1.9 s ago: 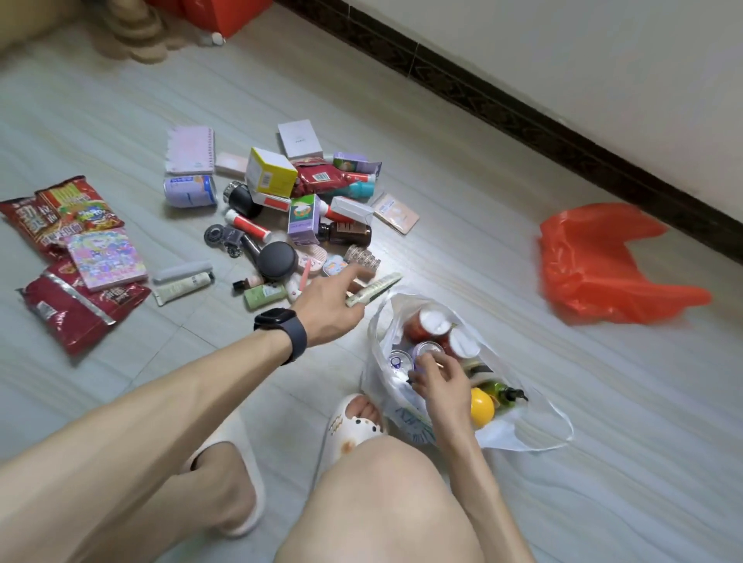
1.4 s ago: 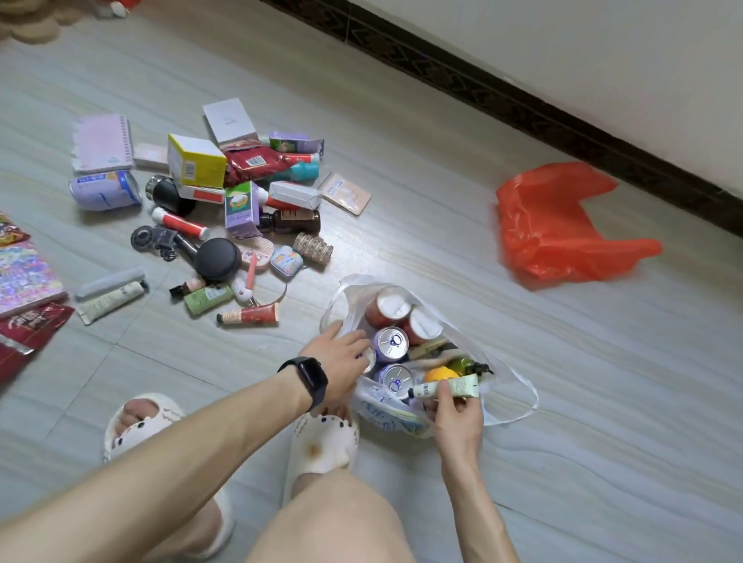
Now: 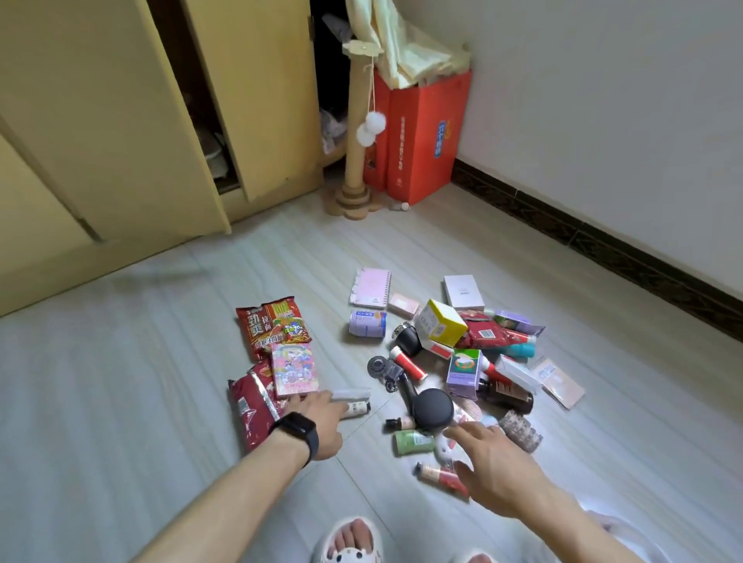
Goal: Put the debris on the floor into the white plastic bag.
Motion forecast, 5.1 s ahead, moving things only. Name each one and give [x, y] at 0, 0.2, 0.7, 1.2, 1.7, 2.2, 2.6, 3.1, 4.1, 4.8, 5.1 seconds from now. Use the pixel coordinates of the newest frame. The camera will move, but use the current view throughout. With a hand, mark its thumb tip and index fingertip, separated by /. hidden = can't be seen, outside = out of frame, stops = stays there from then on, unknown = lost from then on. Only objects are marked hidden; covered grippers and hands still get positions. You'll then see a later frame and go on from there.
white plastic bag: [621, 540] [621, 540] [621, 540] [621, 540] [621, 540] [621, 540] outside outside outside stops
red tube with white cap: [407, 364] [407, 364] [403, 362] [493, 419] outside outside outside stops
clear plastic tube case: [348, 395] [348, 395] [358, 392] [356, 397] [586, 479] outside outside outside outside hidden hidden
red and peach cream tube: [442, 477] [442, 477] [442, 477] [442, 477] [442, 477] [442, 477] [442, 477] [442, 477] [436, 481] outside outside
short green tube: [414, 442] [414, 442] [414, 442] [414, 442] [414, 442] [414, 442] [414, 442] [414, 442] [419, 437] [479, 428] [587, 473]
left hand: [336, 431]/[345, 405] [346, 429]/[358, 396] [346, 410]/[355, 387] [367, 397]/[350, 395] [589, 477]/[588, 462] outside outside outside [404, 451]/[426, 450] [475, 437]/[486, 434] [577, 480]/[592, 472]
right hand: [451, 460]/[443, 434] [447, 434]/[446, 414] [409, 370]/[415, 364] [488, 430]/[482, 427] outside outside outside outside [462, 536]/[458, 503] outside outside

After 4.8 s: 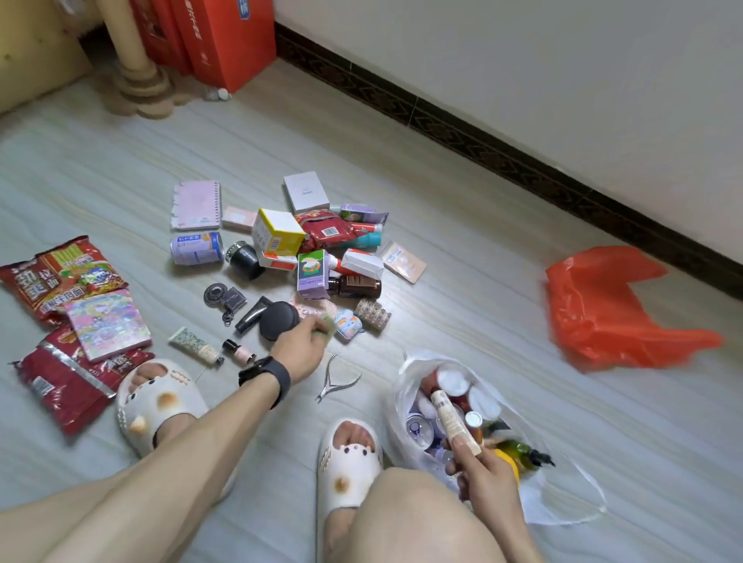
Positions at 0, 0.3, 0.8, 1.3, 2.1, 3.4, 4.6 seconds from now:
white plastic bag: [470, 435] [470, 435] [470, 435] [470, 434] [468, 421] [449, 434] [461, 427]
short green tube: [326, 325] [411, 335] [447, 425] [438, 405] hidden hidden hidden
left hand: [319, 335]/[330, 330] [400, 346]/[413, 334] [437, 418]/[447, 408] [404, 376]/[400, 377] [509, 307]/[502, 314] [402, 402]/[446, 353] [180, 356]/[186, 325]
right hand: [454, 439]/[444, 465] [459, 432]/[451, 460] [470, 416]/[456, 420] [453, 408]/[453, 406] [659, 400]/[632, 395] [535, 521]/[551, 430] [284, 370]/[279, 339]

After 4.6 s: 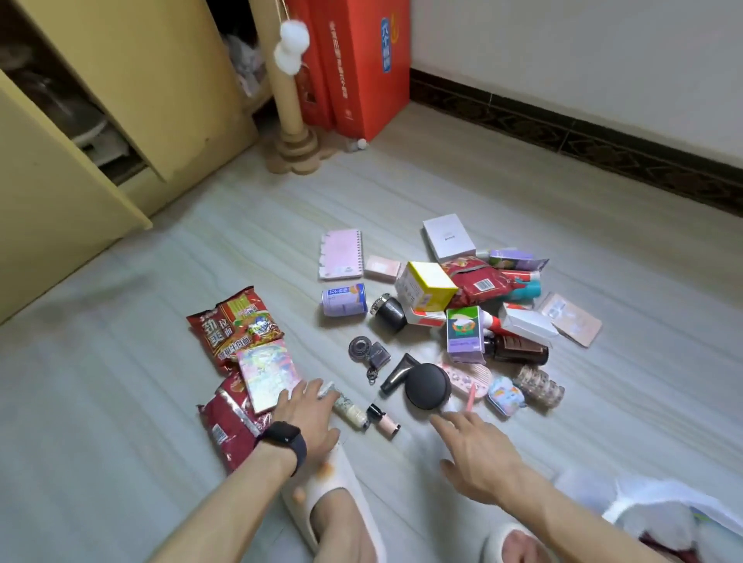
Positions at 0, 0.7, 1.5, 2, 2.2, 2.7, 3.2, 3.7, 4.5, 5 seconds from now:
white plastic bag: [644, 519] [644, 519] [644, 519] outside outside [647, 549] stops
floral green tube with black cap: [347, 409] [366, 406] outside outside hidden hidden hidden hidden hidden hidden
pink nail polish bottle: [383, 420] [417, 421] hidden hidden hidden hidden hidden hidden hidden hidden
dark red noodle packet: [477, 281] [477, 281] [477, 281] [477, 281] [477, 281] [477, 281] [477, 281] [458, 285] [497, 373] outside
lavender drink can: [345, 300] [345, 300] [345, 300] [345, 300] [345, 300] [345, 300] [345, 300] [345, 300] [343, 325] [517, 309]
left hand: [336, 426]/[338, 388] [366, 408]/[360, 391] outside outside/[687, 546] [637, 555]/[704, 525] [471, 364]/[464, 346] [290, 368]/[281, 335] [289, 345]/[263, 322] [347, 339]/[322, 325] [520, 330]/[475, 289]
right hand: [443, 458]/[434, 415] [413, 429]/[416, 427] outside outside outside [641, 464]/[639, 424] [473, 323]/[481, 292] [459, 317]/[462, 307] [526, 399]/[519, 401] outside

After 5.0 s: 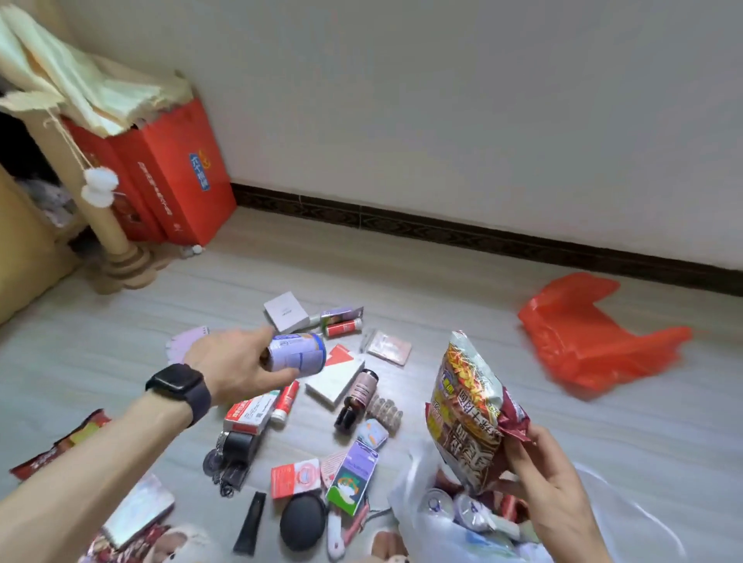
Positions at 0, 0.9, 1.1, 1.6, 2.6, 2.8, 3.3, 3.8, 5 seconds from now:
white plastic bag: [499, 511] [499, 511] [499, 511] [499, 511] [508, 522] [509, 515] [500, 519] [523, 537] [509, 517]
dark red noodle packet: [474, 412] [515, 489] [514, 504] [536, 485] [592, 525] stops
lavender drink can: [295, 354] [468, 514] [486, 503] [498, 507] [515, 505] [493, 517] hidden hidden hidden
left hand: [296, 367]/[265, 349] [480, 504]/[447, 489] [494, 497]/[454, 474] [501, 494]/[466, 474] [436, 460]/[428, 441] [430, 466]/[423, 464] [478, 426]/[502, 436] [497, 448]/[529, 467] [262, 375]/[267, 347]
right hand: [499, 437]/[493, 436] [561, 514]/[555, 505] [545, 533]/[538, 510] [578, 502]/[563, 485] [502, 517]/[518, 474] [492, 547]/[485, 478] [624, 536]/[635, 546] [653, 483]/[645, 505] [378, 419]/[366, 384]

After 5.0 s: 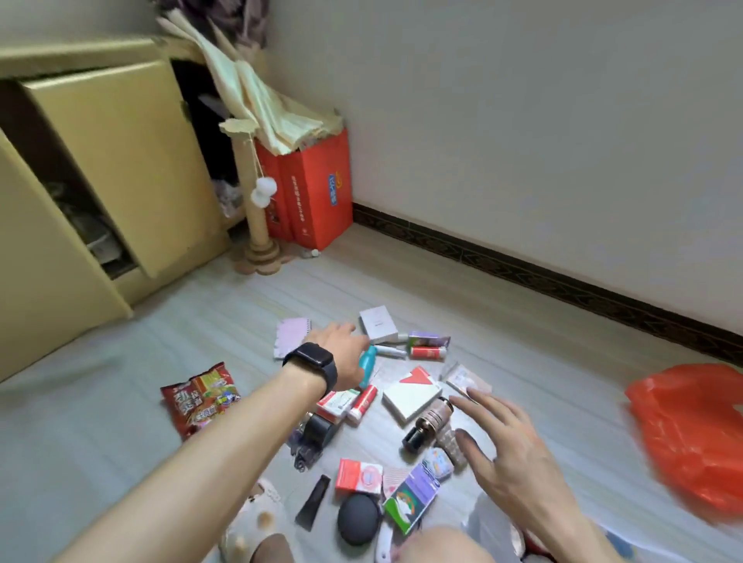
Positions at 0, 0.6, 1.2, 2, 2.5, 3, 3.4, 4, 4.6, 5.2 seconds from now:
white plastic bag: [546, 536] [546, 536] [546, 536] [546, 536] [546, 536] outside outside outside outside [484, 479]
dark red noodle packet: outside outside outside outside outside outside outside outside outside [493, 426]
yellow and white box: [324, 369] [324, 369] [319, 357] outside outside outside outside outside outside hidden
white box with red corner: [412, 392] [412, 392] [395, 343] outside outside outside outside outside outside [454, 485]
left hand: [360, 366]/[366, 345] [324, 385]/[319, 351] [324, 362]/[323, 347] outside/[661, 545] [512, 476]/[529, 452] [499, 526]/[488, 514] [575, 498]/[572, 513] [654, 516]/[626, 512] [593, 487]/[613, 521] [423, 266]/[431, 291]
right hand: [456, 435]/[450, 399] [389, 411]/[406, 364] [388, 334]/[389, 345] outside outside outside outside outside outside [525, 280]/[486, 292]

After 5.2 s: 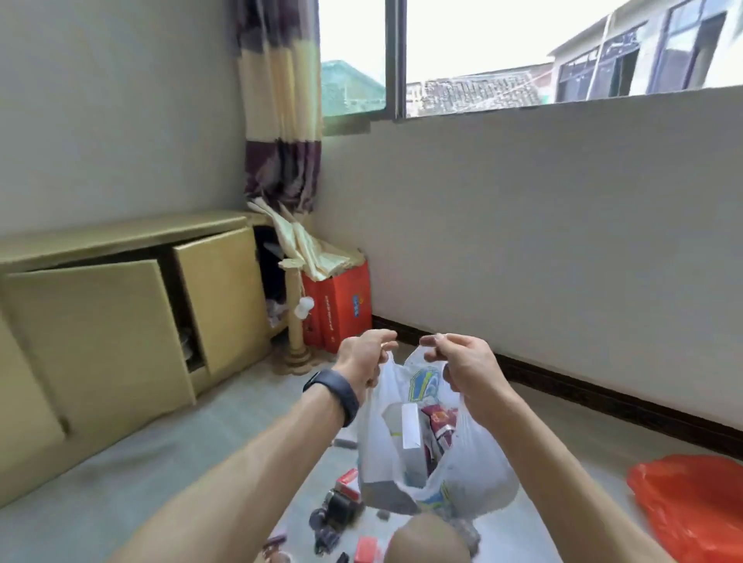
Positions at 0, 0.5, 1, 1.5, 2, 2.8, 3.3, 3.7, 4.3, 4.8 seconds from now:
white plastic bag: [432, 447] [153, 509] outside outside outside hidden hidden hidden hidden hidden
dark red noodle packet: [440, 424] [176, 471] outside outside outside hidden hidden hidden hidden hidden
white box with red corner: [412, 441] [149, 495] outside outside outside hidden hidden hidden hidden hidden
left hand: [394, 333]/[401, 346] [76, 351]/[99, 374] outside outside outside unknown
right hand: [438, 336]/[422, 342] [192, 337]/[175, 342] [2, 493]/outside outside outside unknown

